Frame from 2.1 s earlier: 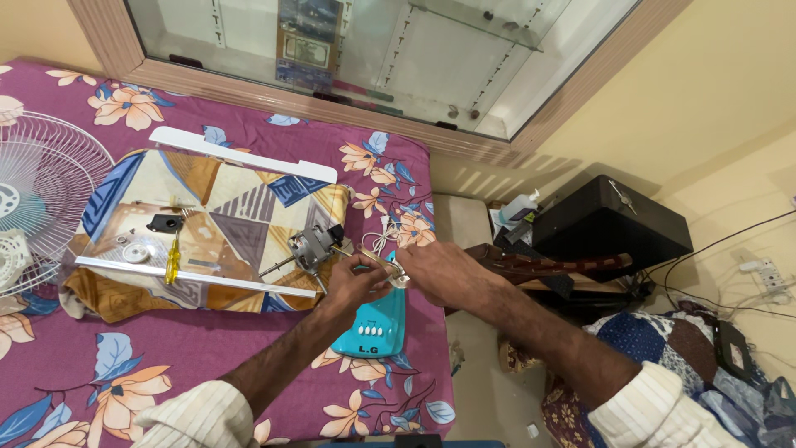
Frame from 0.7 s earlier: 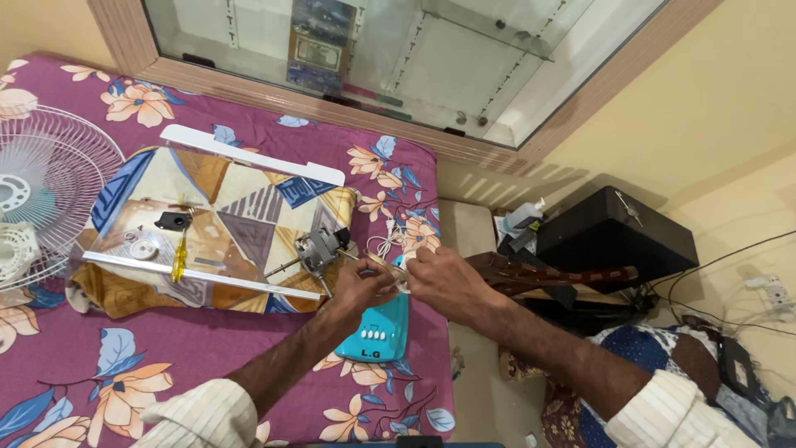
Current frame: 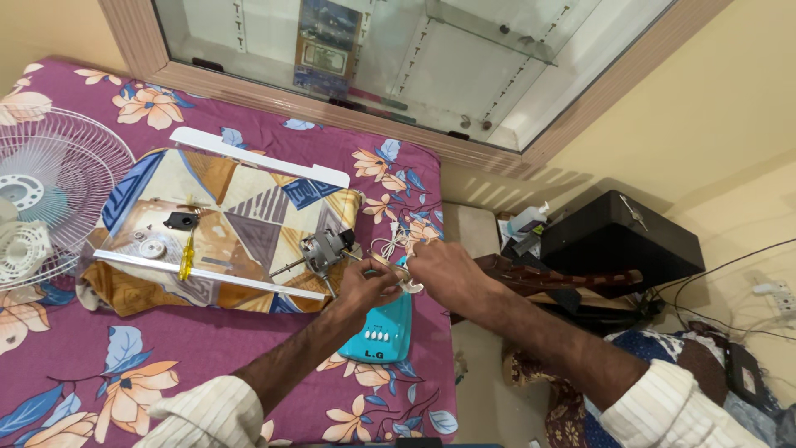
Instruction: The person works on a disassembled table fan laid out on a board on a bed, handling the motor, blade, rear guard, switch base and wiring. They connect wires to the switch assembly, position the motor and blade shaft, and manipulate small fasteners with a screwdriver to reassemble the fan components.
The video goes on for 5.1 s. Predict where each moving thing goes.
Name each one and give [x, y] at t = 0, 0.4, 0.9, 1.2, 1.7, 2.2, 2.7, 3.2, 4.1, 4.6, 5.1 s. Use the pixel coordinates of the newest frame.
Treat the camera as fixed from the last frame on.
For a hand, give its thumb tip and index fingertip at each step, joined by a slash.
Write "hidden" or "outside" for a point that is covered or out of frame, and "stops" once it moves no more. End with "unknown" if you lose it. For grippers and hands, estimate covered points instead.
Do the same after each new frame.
right hand: [423, 275]/[417, 263] [428, 282]/[428, 278] [426, 280]/[423, 267] [429, 279]/[427, 271] [427, 282]/[427, 264] [426, 291]/[426, 286] [427, 277]/[424, 263] [425, 284]/[423, 280] [426, 280]/[422, 269] [429, 278]/[426, 271] [433, 286]/[425, 275]

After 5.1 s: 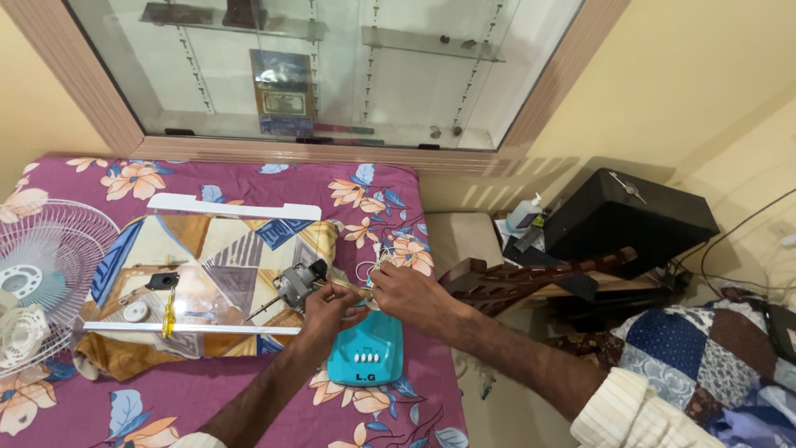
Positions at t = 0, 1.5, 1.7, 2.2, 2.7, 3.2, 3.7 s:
right hand: [396, 301]/[386, 292] [390, 304]/[389, 295] [373, 299]/[390, 295] [391, 298]/[387, 289] [393, 307]/[391, 298] [378, 295]/[396, 294] [397, 298]/[412, 304]

